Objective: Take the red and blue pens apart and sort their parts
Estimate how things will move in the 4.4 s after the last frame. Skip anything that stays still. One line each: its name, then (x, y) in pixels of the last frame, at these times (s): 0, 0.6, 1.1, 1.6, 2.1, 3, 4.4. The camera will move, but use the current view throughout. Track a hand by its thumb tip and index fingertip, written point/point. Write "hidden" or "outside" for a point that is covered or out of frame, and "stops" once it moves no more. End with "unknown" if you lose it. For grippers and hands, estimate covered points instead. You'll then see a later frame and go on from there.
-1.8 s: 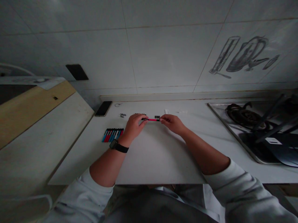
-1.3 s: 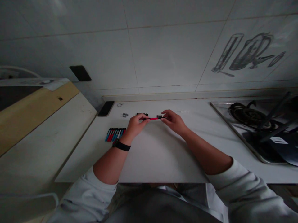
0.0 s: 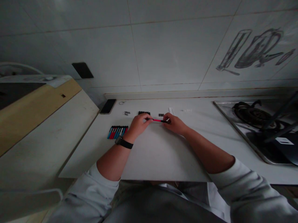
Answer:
red pen barrel with black clip: (154, 120) (154, 120) (151, 116) (153, 122) (136, 124) (127, 132) (128, 132)
black pen grip tube: (165, 121) (166, 122) (173, 119) (174, 120) (173, 121) (172, 120) (150, 123)
left hand: (152, 120)/(152, 120) (153, 121)/(153, 120) (149, 117)/(150, 116) (151, 122)/(154, 117) (136, 118)/(137, 117) (129, 128)/(130, 127) (157, 124)/(156, 125)
right hand: (163, 124)/(162, 121) (163, 124)/(162, 121) (170, 120)/(168, 121) (171, 122)/(170, 123) (170, 121)/(169, 123) (166, 122)/(166, 123) (165, 115)/(165, 116)

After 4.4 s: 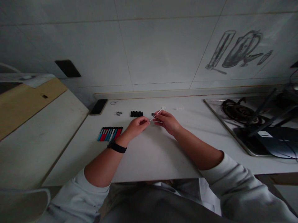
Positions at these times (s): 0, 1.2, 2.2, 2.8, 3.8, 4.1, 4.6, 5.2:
white ink refill: (156, 115) (167, 114) (167, 113) (164, 111) stops
small pen spring: hidden hidden hidden (152, 121) (158, 107) (157, 113) stops
right hand: (156, 114)/(157, 115) (169, 116)/(168, 114) (169, 117)/(168, 114) (153, 122)/(151, 121) (160, 105)/(159, 106) (159, 111)/(158, 112) (159, 112)/(157, 113) (158, 109)/(157, 109)

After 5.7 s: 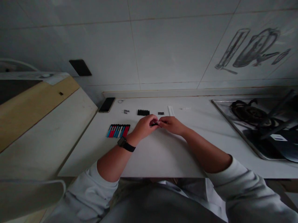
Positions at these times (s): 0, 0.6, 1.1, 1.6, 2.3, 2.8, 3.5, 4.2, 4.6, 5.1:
black pen grip tube: (155, 125) (158, 119) (158, 119) (157, 118) (157, 120) (157, 119) (156, 121) (155, 120) (156, 121) (151, 113)
silver pen tip cone: (155, 119) (154, 118) (154, 118) (154, 117) (152, 116) (142, 109) hidden hidden (128, 113) (128, 113)
left hand: (158, 126)/(157, 122) (154, 119)/(154, 120) (154, 117)/(153, 121) (152, 116)/(153, 120) (152, 116)/(152, 118) (142, 109)/(142, 110) (129, 112)/(130, 113) (145, 118)/(148, 112) (154, 125)/(159, 118) (150, 117)/(152, 111)
right hand: (159, 123)/(161, 127) (162, 116)/(162, 123) (160, 117)/(161, 123) (160, 117)/(161, 124) (159, 119)/(159, 122) (159, 119)/(160, 119) (158, 121)/(159, 120) (158, 120)/(158, 118) (159, 120)/(159, 111) (161, 117)/(161, 111)

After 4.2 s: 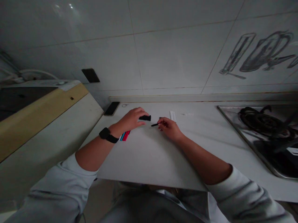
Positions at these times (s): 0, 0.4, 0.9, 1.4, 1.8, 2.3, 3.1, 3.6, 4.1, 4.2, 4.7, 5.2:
black pen grip tube: (155, 125) (156, 126) (152, 117) stops
left hand: (145, 123)/(148, 117) (153, 130)/(159, 123) (152, 121)/(153, 115) (151, 121)/(153, 116) (151, 121)/(153, 116) (151, 121)/(153, 115) (160, 123)/(161, 124) (159, 125)/(160, 126) (158, 128)/(159, 130) stops
right hand: (158, 125)/(158, 123) (159, 125)/(160, 116) (162, 122)/(162, 116) (162, 123)/(161, 118) (161, 124)/(160, 119) (161, 124)/(159, 120) (164, 124)/(162, 122) (163, 129)/(163, 129) stops

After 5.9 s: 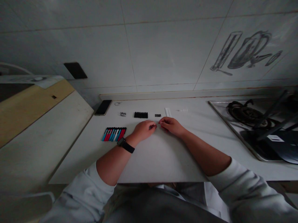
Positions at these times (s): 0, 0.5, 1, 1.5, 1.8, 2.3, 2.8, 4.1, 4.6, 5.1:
red pen barrel with black clip: (123, 133) (123, 133) (123, 133) (123, 133) (123, 133) (130, 132) (146, 130) (160, 121) (165, 117) (165, 125)
left hand: (155, 127)/(156, 129) (155, 127)/(156, 129) (156, 128)/(156, 129) (150, 119)/(151, 120) (127, 122)/(126, 121) (130, 129)/(127, 126) (144, 132)/(144, 132) (153, 128)/(153, 129) (155, 130)/(154, 131) (154, 130)/(155, 130)
right hand: (160, 124)/(160, 125) (160, 124)/(160, 125) (160, 124)/(160, 124) (159, 123)/(160, 125) (159, 124)/(160, 125) (160, 124)/(160, 125) (159, 124)/(158, 124) (160, 120)/(158, 118) (164, 116)/(163, 115) (167, 126)/(164, 126)

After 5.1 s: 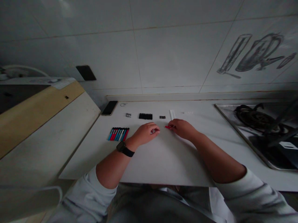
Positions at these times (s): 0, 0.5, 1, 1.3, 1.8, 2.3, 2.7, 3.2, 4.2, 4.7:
black pen grip tube: (152, 116) (152, 116) (152, 116) (152, 116) (152, 116) (154, 117) (157, 114) (165, 122) (162, 123) (161, 124)
silver pen tip cone: (130, 116) (130, 116) (130, 115) (132, 115) (148, 121) (147, 118) (147, 117) (155, 122) (156, 123) (156, 125)
left hand: (159, 132)/(159, 132) (132, 114)/(133, 111) (129, 117)/(132, 115) (133, 116)/(134, 116) (149, 122)/(150, 122) (146, 119)/(148, 117) (147, 117)/(148, 117) (153, 123)/(154, 121) (156, 124)/(156, 125) (156, 123)/(155, 128)
right hand: (171, 128)/(168, 128) (169, 127)/(168, 127) (169, 125)/(168, 125) (169, 124)/(167, 125) (161, 120)/(158, 117) (157, 119)/(152, 117) (158, 116)/(155, 115) (164, 122)/(162, 121) (164, 125)/(161, 123) (164, 125)/(160, 124)

